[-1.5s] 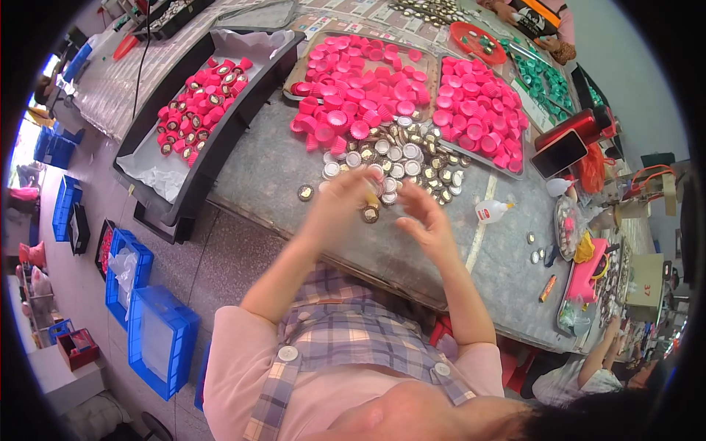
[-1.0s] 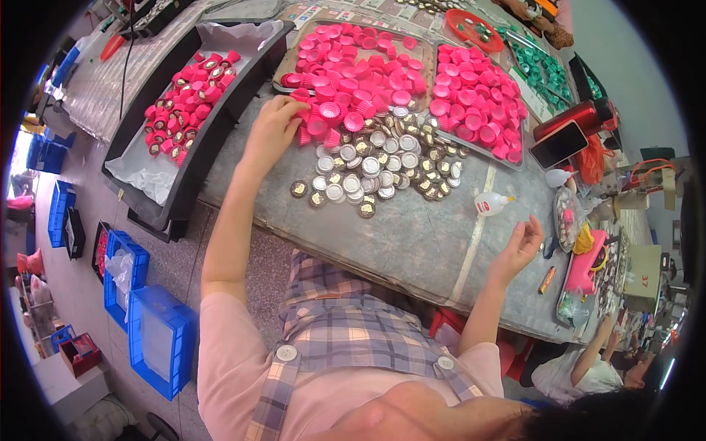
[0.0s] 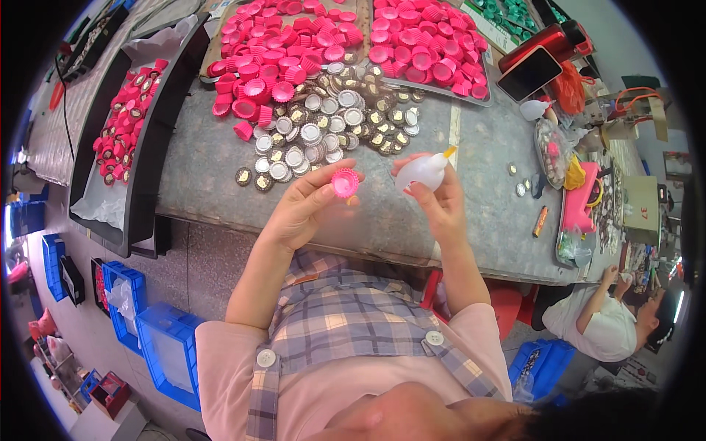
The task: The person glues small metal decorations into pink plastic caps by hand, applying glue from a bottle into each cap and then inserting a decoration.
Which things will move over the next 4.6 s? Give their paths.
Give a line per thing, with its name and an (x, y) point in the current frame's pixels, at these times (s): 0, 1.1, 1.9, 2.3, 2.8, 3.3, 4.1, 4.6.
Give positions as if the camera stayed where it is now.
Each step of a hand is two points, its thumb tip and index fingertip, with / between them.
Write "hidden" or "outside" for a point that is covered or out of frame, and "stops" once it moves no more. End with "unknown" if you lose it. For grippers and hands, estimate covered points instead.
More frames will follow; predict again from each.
white glue bottle with yellow nozzle: (422, 173) (373, 200) (402, 187) (394, 185) (393, 183) (461, 147) stops
pink plastic cap: (345, 183) (350, 187) (337, 181) (337, 182) (334, 183) (287, 152) (288, 168) (318, 173)
round metal decoration: hidden hidden hidden hidden hidden hidden (353, 156) (380, 181)
left hand: (332, 184)/(348, 162) (341, 185)/(353, 169) (324, 180)/(335, 163) (329, 181)/(337, 166) (335, 190)/(335, 167) (271, 160)/(284, 136) (267, 171)/(286, 146) (300, 175)/(316, 153)
right hand: (413, 185)/(414, 156) (368, 214)/(366, 186) (419, 197)/(411, 171) (414, 192)/(404, 171) (414, 190)/(404, 168) (457, 150)/(467, 140) (354, 167)/(360, 155) (385, 193)/(395, 176)

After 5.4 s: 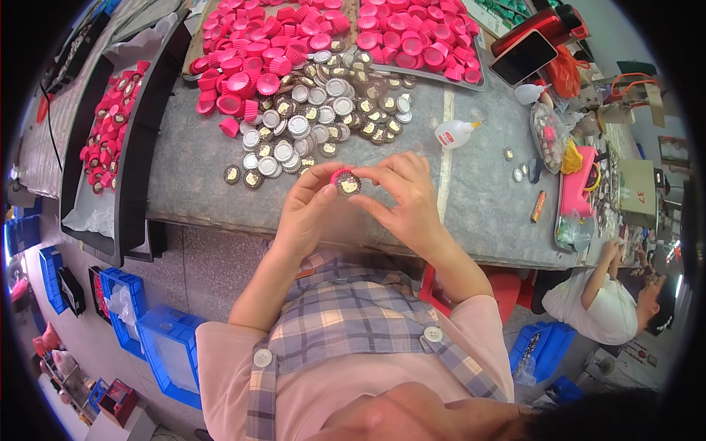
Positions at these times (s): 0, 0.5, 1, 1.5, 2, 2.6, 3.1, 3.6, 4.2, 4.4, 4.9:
white glue bottle with yellow nozzle: (455, 133) (455, 133) (455, 133) (455, 133) (455, 133) (455, 133) (456, 142) (391, 178) (419, 180) (405, 191) (394, 190)
pink plastic cap: hidden hidden hidden hidden hidden hidden (258, 131) (351, 175) (329, 181) stops
left hand: (333, 186)/(339, 165) (337, 189)/(342, 165) (340, 188)/(344, 165) (340, 183)/(348, 165) (319, 172)/(328, 154) (215, 112)/(194, 97) (242, 131)/(258, 118) (343, 169)/(358, 159) (306, 160)/(339, 165) (306, 159)/(335, 170) (308, 160)/(335, 172)
right hand: (357, 201)/(361, 173) (359, 198)/(361, 173) (358, 197)/(356, 176) (350, 190)/(353, 163) (343, 189)/(339, 158) (479, 148)/(506, 135) (437, 149)/(442, 130) (380, 192)/(381, 160) (405, 195)/(425, 167) (396, 203)/(414, 176) (389, 202)/(403, 178)

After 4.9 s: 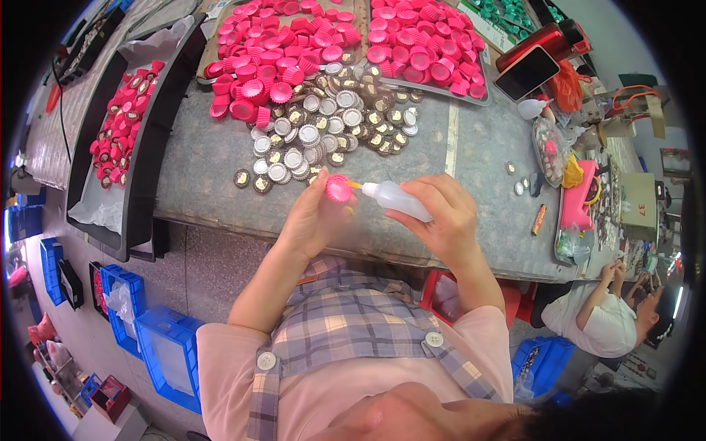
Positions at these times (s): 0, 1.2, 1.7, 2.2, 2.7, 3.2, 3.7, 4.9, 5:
white glue bottle with yellow nozzle: (399, 200) (461, 157) (454, 151) stops
pink plastic cap: (339, 189) (293, 157) (273, 156) (285, 167) (313, 176) (322, 179) (316, 176) (343, 182) (343, 182)
round metal decoration: hidden hidden hidden (352, 175) (350, 176) (360, 163) (366, 167) (349, 188) (349, 188)
left hand: (317, 168)/(342, 180) (280, 160)/(294, 143) (257, 153)/(278, 137) (262, 162)/(290, 150) (290, 172)/(308, 156) (307, 180)/(318, 161) (299, 176)/(314, 158) (330, 187)/(340, 169) (330, 187)/(340, 169)
right hand: (394, 211)/(408, 188) (456, 163)/(463, 146) (437, 162)/(455, 147) (359, 186)/(359, 167) (358, 187)/(361, 171) (368, 190)/(374, 176) (366, 180)/(376, 160) (359, 204)/(362, 179) (360, 204)/(362, 179)

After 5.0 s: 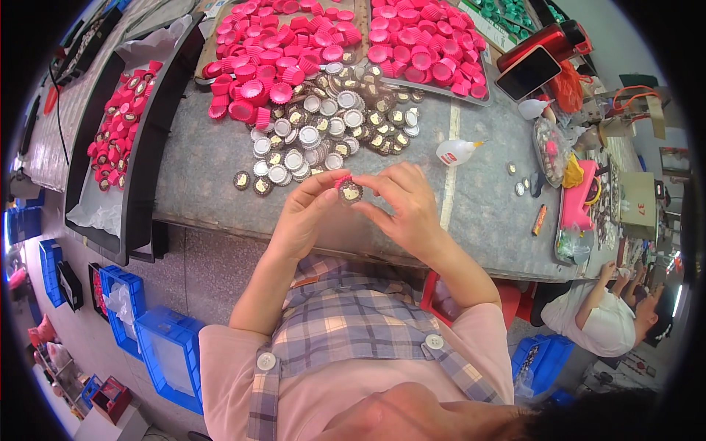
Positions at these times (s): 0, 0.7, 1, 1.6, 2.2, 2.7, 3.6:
pink plastic cap: (344, 184) (343, 182) (349, 185) (354, 189) (361, 185) (379, 173) hidden
left hand: (331, 189)/(341, 171) (344, 190)/(348, 170) (344, 191)/(351, 170) (348, 191)/(358, 175) (357, 188)/(363, 172) (374, 179)/(382, 162) (226, 111)/(207, 95)
right hand: (361, 207)/(363, 181) (363, 206)/(356, 184) (361, 196)/(361, 168) (361, 199)/(347, 183) (364, 194)/(355, 181) (377, 178)/(367, 164) (484, 167)/(481, 159)

